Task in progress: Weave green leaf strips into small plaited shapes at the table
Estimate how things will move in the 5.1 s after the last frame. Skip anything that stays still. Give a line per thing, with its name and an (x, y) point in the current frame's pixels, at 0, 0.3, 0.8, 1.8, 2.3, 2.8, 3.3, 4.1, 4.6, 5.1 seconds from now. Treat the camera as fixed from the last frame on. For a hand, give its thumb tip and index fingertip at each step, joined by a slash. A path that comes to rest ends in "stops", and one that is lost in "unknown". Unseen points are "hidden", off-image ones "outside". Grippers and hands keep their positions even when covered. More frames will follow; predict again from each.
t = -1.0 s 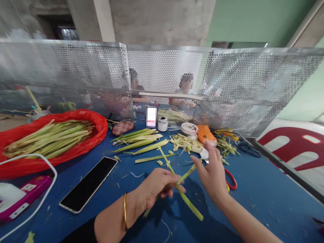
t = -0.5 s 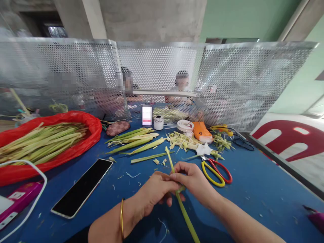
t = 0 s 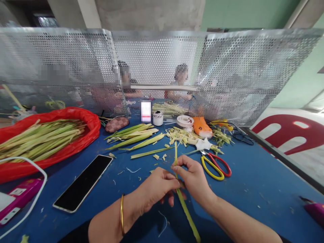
woven green leaf strips: (177, 182) (170, 167) (167, 162) (176, 180) (167, 162) (164, 158) (166, 161) (165, 160) (165, 161) (160, 159)
left hand: (184, 185)/(185, 196) (174, 161)/(178, 169) (171, 163)/(171, 162) (182, 178)/(182, 182) (172, 161)/(173, 164) (168, 156)/(170, 156) (173, 163)/(173, 162) (172, 160)/(170, 160) (170, 162)/(169, 160) (161, 151)/(166, 156)
right hand: (173, 166)/(176, 171) (183, 154)/(180, 153) (171, 173)/(178, 185) (175, 158)/(178, 166) (174, 161)/(178, 172) (177, 164)/(174, 164) (168, 175)/(176, 185) (172, 162)/(176, 173) (171, 170)/(171, 179) (173, 165)/(178, 176)

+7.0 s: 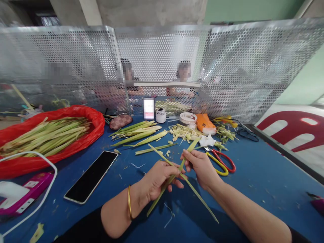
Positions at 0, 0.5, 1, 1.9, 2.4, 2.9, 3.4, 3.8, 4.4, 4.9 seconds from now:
woven green leaf strips: (179, 173) (173, 160) (178, 176) (169, 158) (169, 154) (171, 160) (167, 151) (168, 152) (179, 155) (175, 165)
left hand: (184, 173)/(188, 172) (176, 161)/(176, 159) (185, 169)/(185, 178) (172, 152)/(175, 157) (164, 146)/(172, 151) (176, 158)/(176, 157) (169, 151)/(170, 148) (170, 153)/(170, 150) (165, 146)/(171, 150) (180, 165)/(183, 162)
right hand: (183, 149)/(182, 159) (176, 163)/(182, 175) (181, 157)/(181, 161) (178, 159)/(182, 169) (174, 174)/(171, 171) (170, 171)/(175, 182) (173, 162)/(177, 173) (180, 158)/(177, 154) (185, 152)/(184, 159) (181, 161)/(181, 165)

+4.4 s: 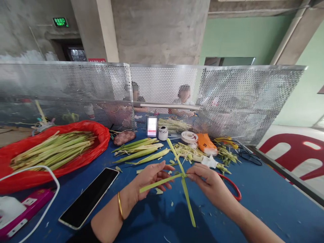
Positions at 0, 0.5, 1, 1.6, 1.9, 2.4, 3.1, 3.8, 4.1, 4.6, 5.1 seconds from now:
woven green leaf strips: (183, 175) (178, 187) (181, 198) (176, 194) (169, 180) (173, 188) (176, 186) (174, 184) (180, 188) (181, 190) (181, 182)
left hand: (169, 165)/(174, 170) (184, 187)/(187, 185) (188, 194)/(189, 202) (182, 191)/(185, 199) (169, 172)/(174, 177) (176, 175)/(180, 183) (177, 175)/(181, 180) (178, 175)/(180, 183) (187, 184)/(186, 195) (181, 191)/(187, 193) (186, 189)/(188, 188)
right hand: (188, 173)/(188, 180) (185, 182)/(185, 188) (185, 184)/(182, 186) (182, 184)/(184, 190) (176, 209)/(170, 208) (168, 216)/(165, 215) (181, 180)/(184, 185) (182, 189)/(177, 190) (184, 181)/(187, 187) (184, 178)/(192, 186) (184, 176)/(193, 187)

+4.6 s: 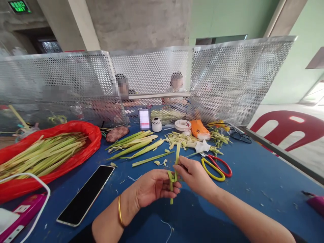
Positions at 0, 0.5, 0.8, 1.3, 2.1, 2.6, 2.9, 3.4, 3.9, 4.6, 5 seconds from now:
woven green leaf strips: (173, 177) (173, 170) (173, 167) (165, 165) (171, 167) (175, 172) (179, 177) (185, 188) (185, 194) (175, 178) (177, 178)
left hand: (173, 178)/(179, 179) (178, 176)/(180, 174) (174, 172)/(175, 165) (167, 164)/(168, 164) (170, 167)/(167, 166) (172, 177)/(175, 174) (177, 184)/(179, 181) (188, 183)/(185, 192) (193, 195)/(190, 200) (184, 180)/(183, 185) (186, 185)/(184, 187)
right hand: (176, 166)/(183, 172) (176, 163)/(185, 172) (173, 162)/(183, 173) (175, 173)/(166, 171) (175, 169)/(182, 176) (175, 170)/(175, 166) (173, 168)/(181, 173) (179, 157)/(184, 163) (176, 166)/(177, 170) (173, 165)/(178, 172) (177, 160)/(180, 165)

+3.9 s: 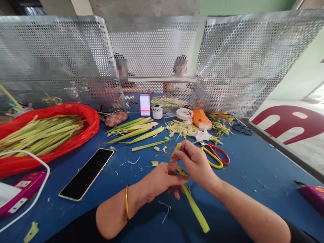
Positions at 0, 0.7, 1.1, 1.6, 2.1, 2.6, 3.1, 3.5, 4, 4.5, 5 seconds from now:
woven green leaf strips: (183, 178) (174, 163) (176, 163) (175, 164) (167, 149) (164, 147) (166, 152) (175, 167) (183, 182) (169, 160) (175, 168)
left hand: (191, 179)/(188, 184) (183, 165)/(181, 170) (186, 170)/(183, 172) (182, 163)/(181, 169) (173, 152)/(175, 149) (170, 148)/(171, 148) (172, 151)/(172, 155) (181, 165)/(177, 175) (195, 184)/(191, 202) (172, 151)/(178, 162) (180, 164)/(180, 173)
right hand: (176, 151)/(177, 156) (174, 150)/(177, 157) (178, 146)/(180, 151) (177, 147)/(178, 152) (167, 162)/(168, 168) (169, 165)/(176, 175) (176, 157)/(182, 166) (178, 154)/(178, 156) (172, 157)/(179, 163) (179, 145)/(183, 157) (175, 149)/(179, 157)

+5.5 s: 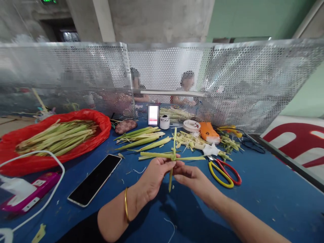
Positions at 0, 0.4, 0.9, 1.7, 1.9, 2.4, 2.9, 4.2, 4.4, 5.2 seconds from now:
woven green leaf strips: (174, 158) (177, 162) (174, 160) (175, 160) (173, 158) (175, 166) (184, 189) (183, 179) (183, 176) (175, 157)
left hand: (180, 163)/(181, 159) (184, 166)/(186, 163) (180, 161)/(180, 159) (177, 161)/(180, 160) (174, 161)/(179, 159) (182, 165)/(178, 172) (193, 188)/(193, 200) (187, 168)/(194, 184) (187, 170)/(192, 181) (181, 161)/(183, 159)
right hand: (173, 175)/(172, 176) (173, 177)/(175, 187) (174, 172)/(175, 185) (176, 177)/(178, 190) (184, 169)/(185, 168) (181, 174)/(187, 187) (181, 172)/(183, 176) (195, 152)/(192, 156) (192, 155)/(194, 164) (179, 174)/(179, 180)

